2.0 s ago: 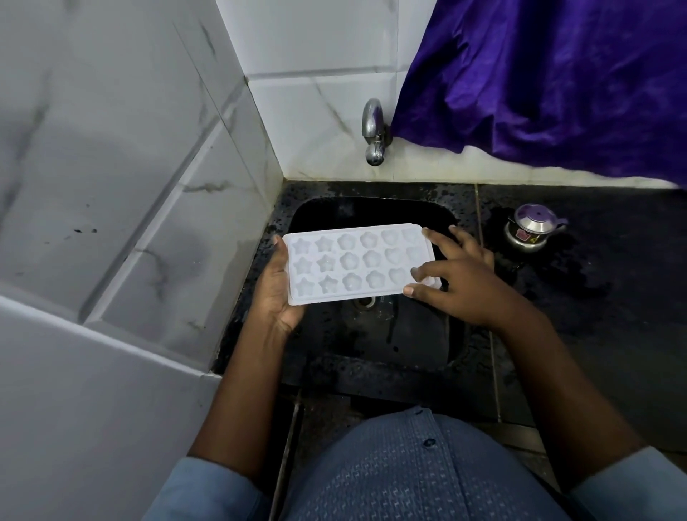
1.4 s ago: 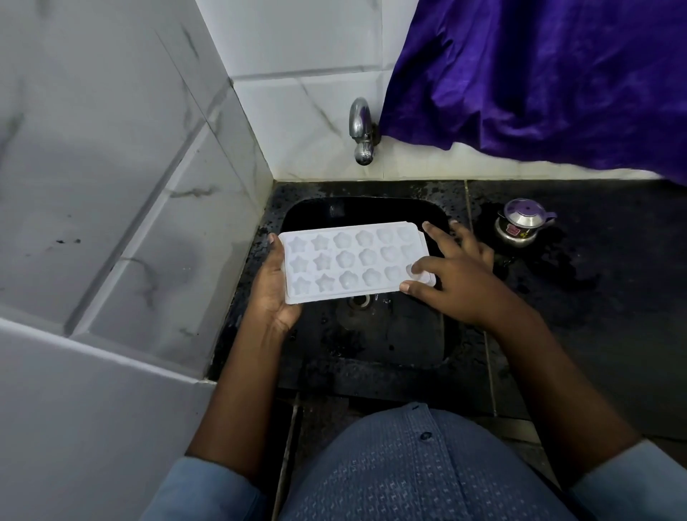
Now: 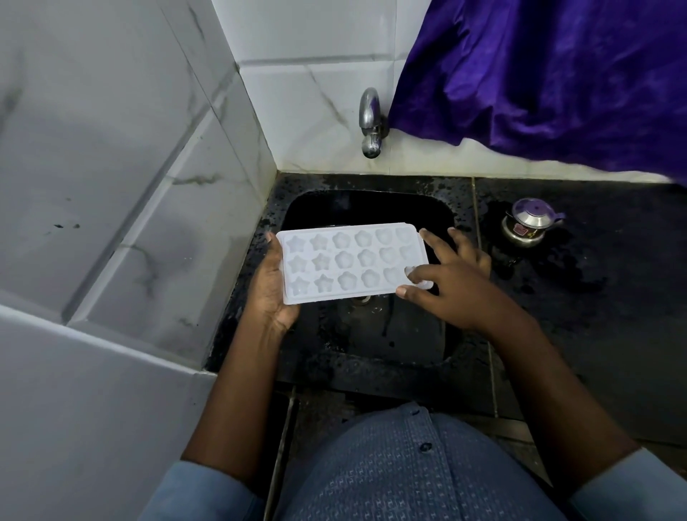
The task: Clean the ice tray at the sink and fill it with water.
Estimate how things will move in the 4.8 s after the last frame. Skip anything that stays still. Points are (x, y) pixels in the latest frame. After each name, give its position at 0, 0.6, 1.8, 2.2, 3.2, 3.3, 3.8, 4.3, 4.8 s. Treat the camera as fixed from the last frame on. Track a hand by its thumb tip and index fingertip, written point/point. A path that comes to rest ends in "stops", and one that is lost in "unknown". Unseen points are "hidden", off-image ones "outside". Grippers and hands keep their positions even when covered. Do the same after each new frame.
right hand: (401, 287)/(406, 282) (400, 292)/(406, 283) (388, 297)/(388, 280) (387, 302)/(390, 286) (393, 294)/(400, 277) (394, 295)/(396, 278) (391, 302)/(391, 278) (396, 306)/(398, 292) (391, 304)/(399, 292)

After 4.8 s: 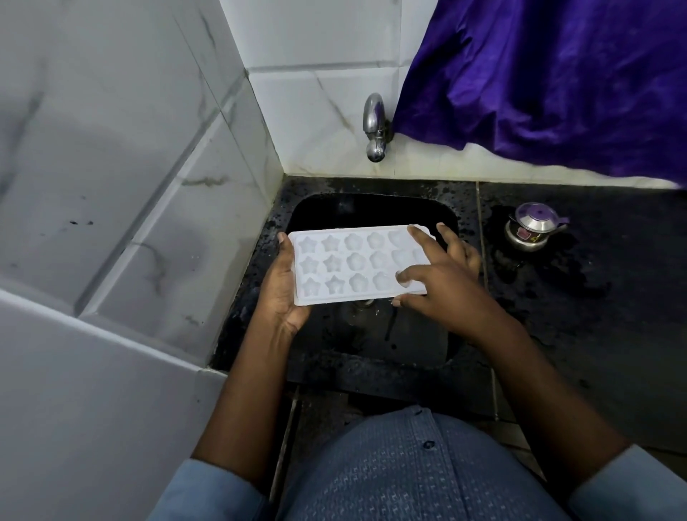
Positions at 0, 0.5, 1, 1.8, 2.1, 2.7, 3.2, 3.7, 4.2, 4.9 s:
right hand: (392, 304)/(400, 293) (385, 302)/(403, 297) (377, 313)/(379, 293) (375, 311)/(383, 290) (374, 310)/(380, 289) (373, 310)/(377, 290) (373, 307)/(380, 284) (372, 308)/(377, 288) (358, 314)/(358, 290) (356, 312)/(357, 283)

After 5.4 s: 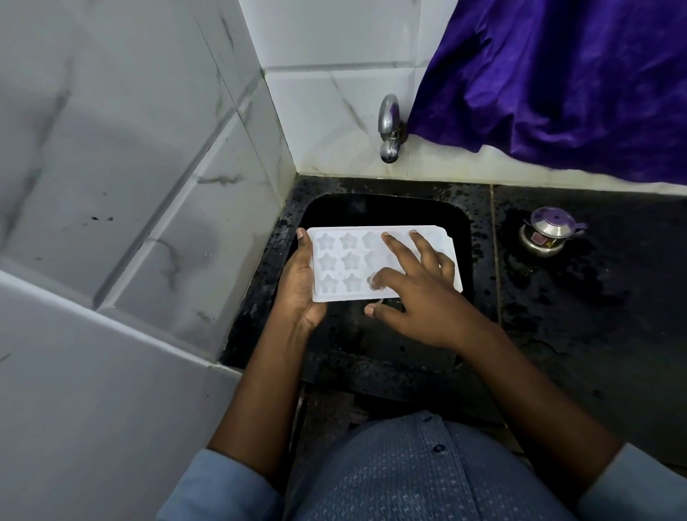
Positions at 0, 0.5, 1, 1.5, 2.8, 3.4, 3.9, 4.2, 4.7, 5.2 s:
right hand: (368, 309)/(371, 287) (366, 309)/(371, 289) (366, 311)/(367, 289) (361, 319)/(365, 295) (362, 314)/(364, 292) (364, 314)/(365, 296) (362, 312)/(363, 291) (363, 312)/(364, 294) (364, 316)/(365, 291) (354, 314)/(353, 285)

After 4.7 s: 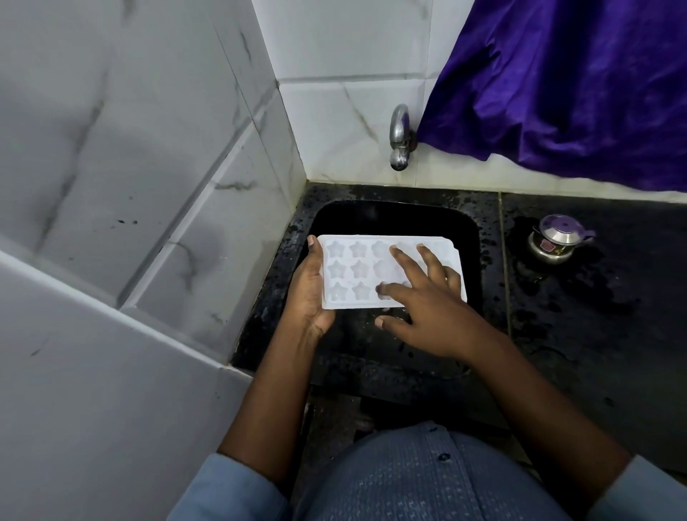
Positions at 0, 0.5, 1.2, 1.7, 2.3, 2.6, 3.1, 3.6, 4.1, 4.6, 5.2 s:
right hand: (376, 319)/(376, 295) (366, 317)/(365, 289) (360, 313)/(361, 290) (360, 314)/(361, 290) (358, 316)/(358, 296) (358, 321)/(358, 297) (360, 313)/(361, 295) (358, 320)/(358, 294) (358, 322)/(357, 295) (358, 314)/(358, 296) (347, 325)/(337, 294)

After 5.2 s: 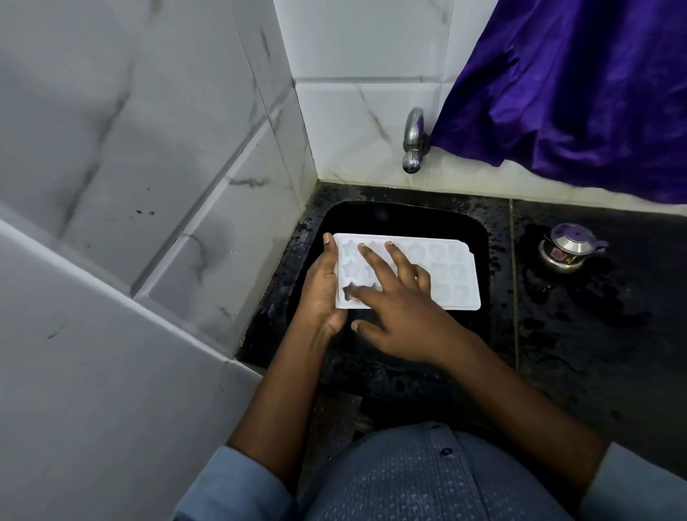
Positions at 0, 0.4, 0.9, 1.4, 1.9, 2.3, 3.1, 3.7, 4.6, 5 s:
white ice tray: (406, 272) (401, 268) (403, 266) (392, 263) (404, 241) (408, 192) (413, 200) (379, 226) (381, 212) (386, 213)
left hand: (335, 233)/(369, 248) (333, 230)/(364, 245) (334, 228)/(366, 244) (319, 230)/(355, 240) (335, 218)/(356, 223) (311, 180)/(344, 176) (330, 193)/(345, 186) (330, 205)/(344, 217) (321, 191)/(346, 202) (328, 192)/(353, 205)
right hand: (355, 324)/(346, 292) (357, 320)/(343, 291) (363, 306)/(349, 290) (412, 262)/(414, 243) (470, 225)/(465, 224) (491, 192)/(489, 181) (488, 214)/(484, 201) (430, 176)/(431, 183) (422, 153)/(421, 164) (422, 163)/(416, 191)

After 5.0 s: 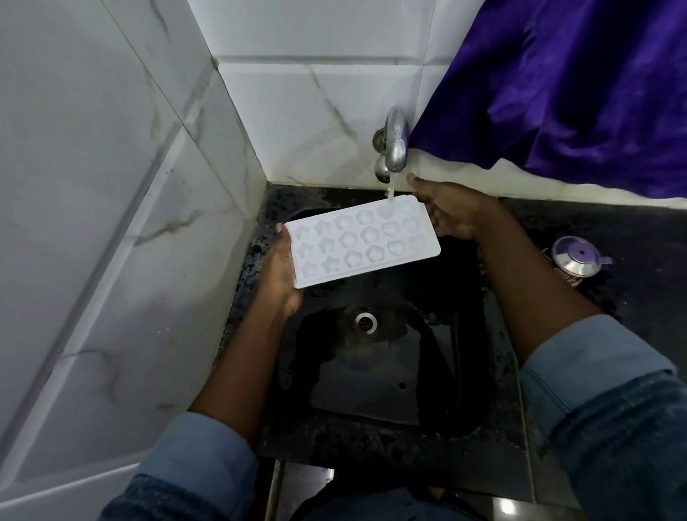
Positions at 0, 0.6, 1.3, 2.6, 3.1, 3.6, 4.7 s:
white ice tray: (362, 241) (366, 248) (435, 238) (350, 240) (393, 228) (386, 242) (374, 252)
left hand: (284, 222)/(318, 231) (293, 234)/(325, 237) (363, 219)/(391, 228) (282, 221)/(319, 229) (326, 201)/(365, 219) (319, 213)/(362, 228) (309, 240)/(348, 244)
right hand: (403, 177)/(396, 208) (389, 167)/(390, 178) (494, 215)/(489, 223) (405, 211)/(401, 208) (452, 202)/(448, 205) (432, 220)/(441, 205) (368, 249)/(381, 212)

